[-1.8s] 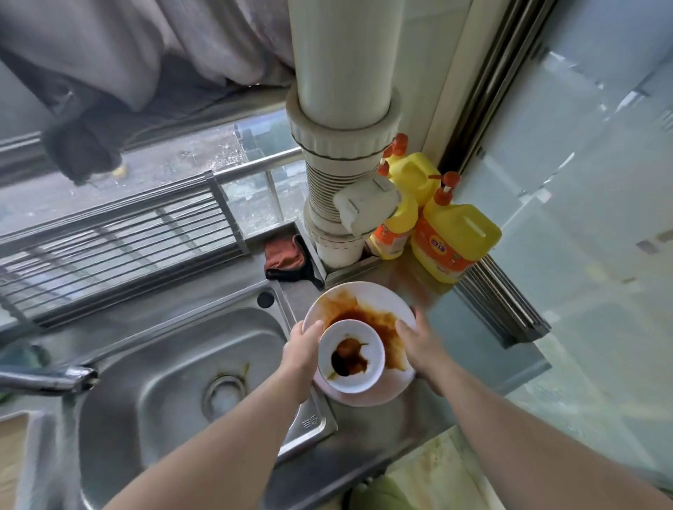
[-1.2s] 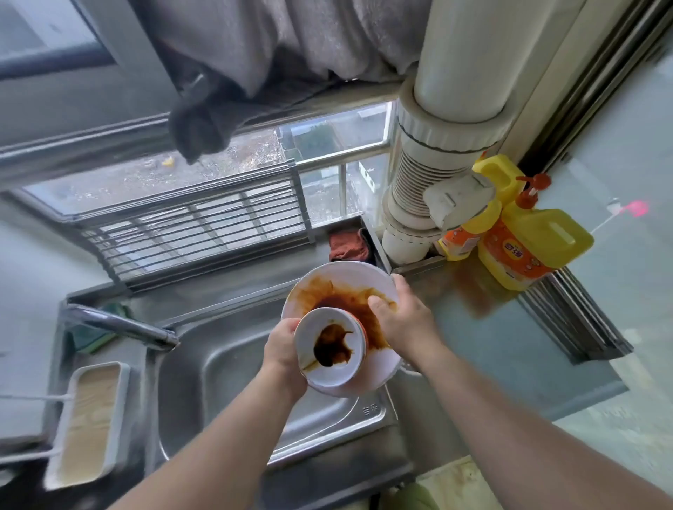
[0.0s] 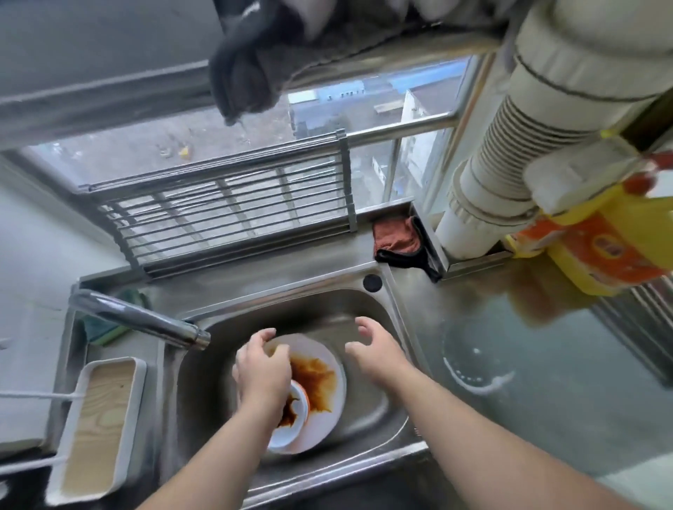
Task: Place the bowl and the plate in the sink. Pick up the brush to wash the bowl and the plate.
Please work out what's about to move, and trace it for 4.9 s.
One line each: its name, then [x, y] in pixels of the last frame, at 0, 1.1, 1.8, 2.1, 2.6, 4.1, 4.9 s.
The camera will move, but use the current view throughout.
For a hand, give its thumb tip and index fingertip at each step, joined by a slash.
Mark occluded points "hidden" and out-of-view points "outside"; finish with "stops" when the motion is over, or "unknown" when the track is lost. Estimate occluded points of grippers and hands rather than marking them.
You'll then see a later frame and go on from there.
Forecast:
yellow dish soap jug with red pump: [615, 242] [599, 285] [296, 245] [293, 240] stops
left hand: [279, 346]/[275, 329] [651, 302]/[621, 235] [279, 254]/[255, 230] [283, 282]/[244, 232] [266, 402]/[265, 396] unknown
right hand: [349, 348]/[355, 319] outside [314, 209]/[310, 193] [300, 196]/[295, 176] [349, 309]/[358, 276] unknown

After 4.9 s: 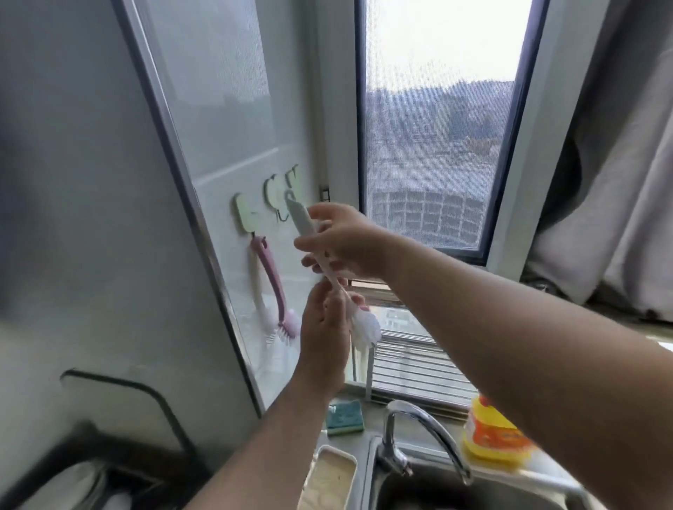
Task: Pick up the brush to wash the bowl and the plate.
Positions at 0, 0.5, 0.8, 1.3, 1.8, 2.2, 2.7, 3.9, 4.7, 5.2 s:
small white bowl: outside outside outside outside outside [542, 509] [500, 433] [490, 415] outside outside
white dish brush: [332, 276] outside outside outside outside [545, 442] [455, 370] [456, 370] [550, 448] outside
left hand: [341, 294]/[349, 290] outside outside outside outside outside/[519, 495] [492, 436]/[459, 414] [477, 419]/[446, 400] [515, 504]/[504, 487] outside
right hand: [298, 249]/[297, 228] outside outside outside outside [569, 462]/[604, 481] [481, 378]/[493, 386] [481, 387]/[490, 390] [624, 471]/[620, 474] outside

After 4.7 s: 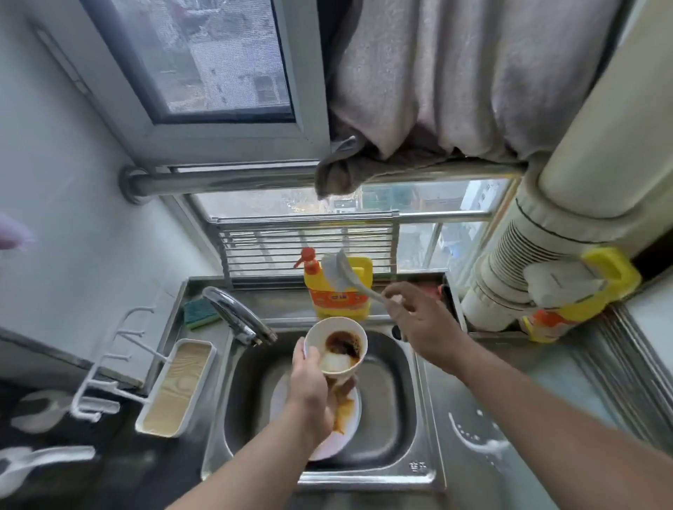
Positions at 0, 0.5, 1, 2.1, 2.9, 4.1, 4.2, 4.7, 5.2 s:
small white bowl: [335, 347] [308, 403] [294, 411] [295, 400] [304, 385] [294, 419] [294, 419] [289, 418] [305, 417]
white dish brush: [373, 293] [323, 433] [313, 417] [304, 428] [302, 404] [310, 429] [303, 421] [310, 441] [354, 426]
left hand: [314, 347]/[314, 336] [283, 386]/[294, 383] [273, 384]/[288, 391] [289, 367]/[299, 373] [280, 370]/[293, 366] [278, 391]/[289, 393] [280, 392]/[291, 396] [285, 392]/[288, 385] [311, 445]/[316, 399]
right hand: [387, 301]/[384, 304] [341, 447]/[328, 449] [326, 420]/[314, 412] [315, 439]/[306, 435] [303, 401]/[296, 399] [323, 430]/[312, 428] [309, 428]/[302, 420] [317, 447]/[312, 440] [360, 432]/[353, 427]

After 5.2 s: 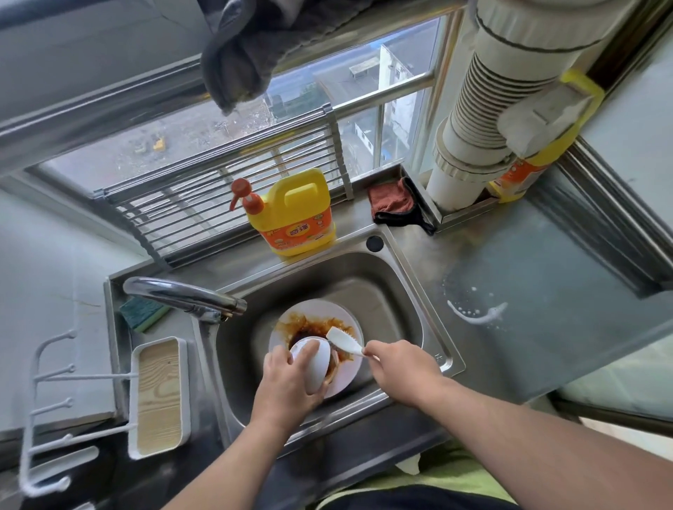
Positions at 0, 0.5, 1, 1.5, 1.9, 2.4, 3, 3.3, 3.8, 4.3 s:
small white bowl: [311, 364] [352, 300] [361, 294] stops
small white bowl: [315, 356] [315, 356] [315, 356] [307, 362] [303, 365] [284, 381] [291, 368] [300, 377] [293, 376] [291, 372]
white dish brush: [365, 352] [405, 328] [404, 321] [345, 354] [331, 356] [336, 368] [302, 380] [318, 364] [314, 389] [326, 375]
left hand: [329, 387]/[316, 343] [336, 308]/[331, 287] [336, 292]/[334, 278] [292, 366]/[289, 362] [292, 371]/[288, 359] [279, 371]/[280, 360] [272, 359]/[279, 354] [279, 360]/[289, 357] [275, 350]/[286, 357] [285, 339]/[291, 343]
right hand: [373, 355]/[363, 353] [408, 331]/[401, 332] [404, 323]/[397, 322] [344, 355]/[346, 365] [332, 355]/[335, 363] [353, 366]/[340, 371] [310, 388]/[300, 380] [334, 369]/[325, 357] [325, 395]/[314, 393] [341, 377]/[324, 367]

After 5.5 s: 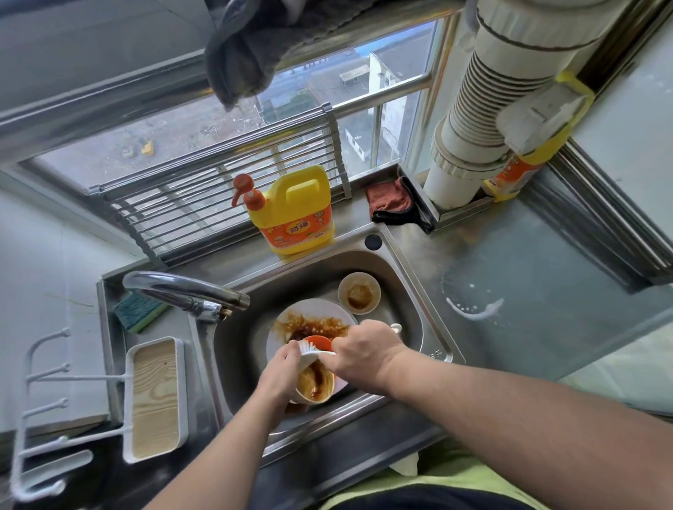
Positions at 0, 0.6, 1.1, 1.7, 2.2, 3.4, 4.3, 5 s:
small white bowl: [310, 379] [305, 365] [306, 357] [310, 367] [303, 356] [363, 295] stops
small orange bowl: [318, 346] [318, 346] [318, 346] [318, 346] [318, 346] [318, 346] [292, 359] [291, 338]
white dish brush: [332, 353] [334, 373] [314, 376] [326, 362] [327, 368] [379, 318] [337, 338] [347, 345]
left hand: [295, 341]/[302, 345] [273, 355]/[285, 344] [268, 350]/[303, 354] [282, 343]/[294, 337] [276, 341]/[284, 338] [322, 299]/[324, 284] [289, 363]/[286, 351] [289, 327]/[276, 317]
right hand: [349, 364]/[340, 358] [349, 370]/[335, 369] [328, 373]/[315, 369] [343, 368]/[332, 359] [345, 377]/[331, 369] [375, 321]/[372, 320] [349, 329]/[345, 338] [356, 345]/[346, 338]

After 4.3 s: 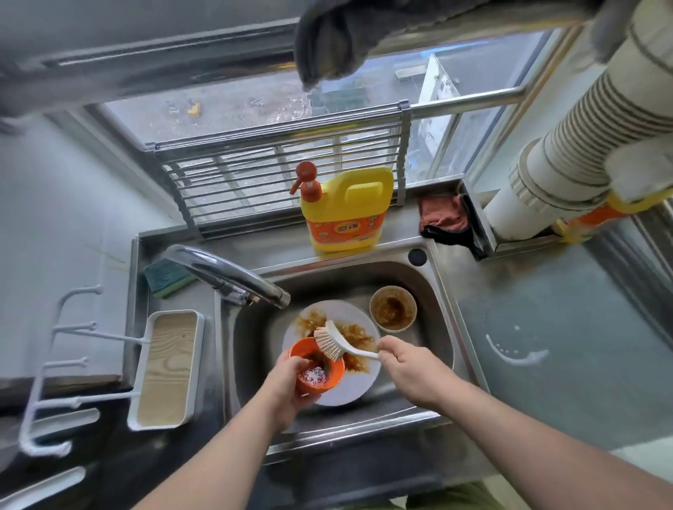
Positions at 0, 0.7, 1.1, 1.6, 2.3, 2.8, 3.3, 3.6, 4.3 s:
small orange bowl: [316, 365] [323, 346] [321, 356] [326, 358] [324, 340] [337, 339] [338, 340] [338, 345] [344, 330]
white dish brush: [365, 353] [374, 363] [349, 366] [334, 355] [341, 376] [342, 378] [345, 370] [353, 373] [345, 341]
left hand: [306, 364]/[305, 350] [315, 328]/[303, 315] [297, 333]/[297, 330] [300, 336]/[302, 338] [314, 325]/[313, 313] [324, 325]/[322, 312] [320, 314]/[321, 304] [306, 323]/[313, 314] [316, 321]/[310, 315]
right hand: [381, 346]/[373, 355] [385, 366]/[374, 355] [369, 375]/[353, 364] [349, 373]/[335, 354] [361, 395]/[339, 378] [343, 389]/[338, 390] [368, 387]/[342, 366] [368, 375]/[360, 372] [345, 341]/[340, 342]

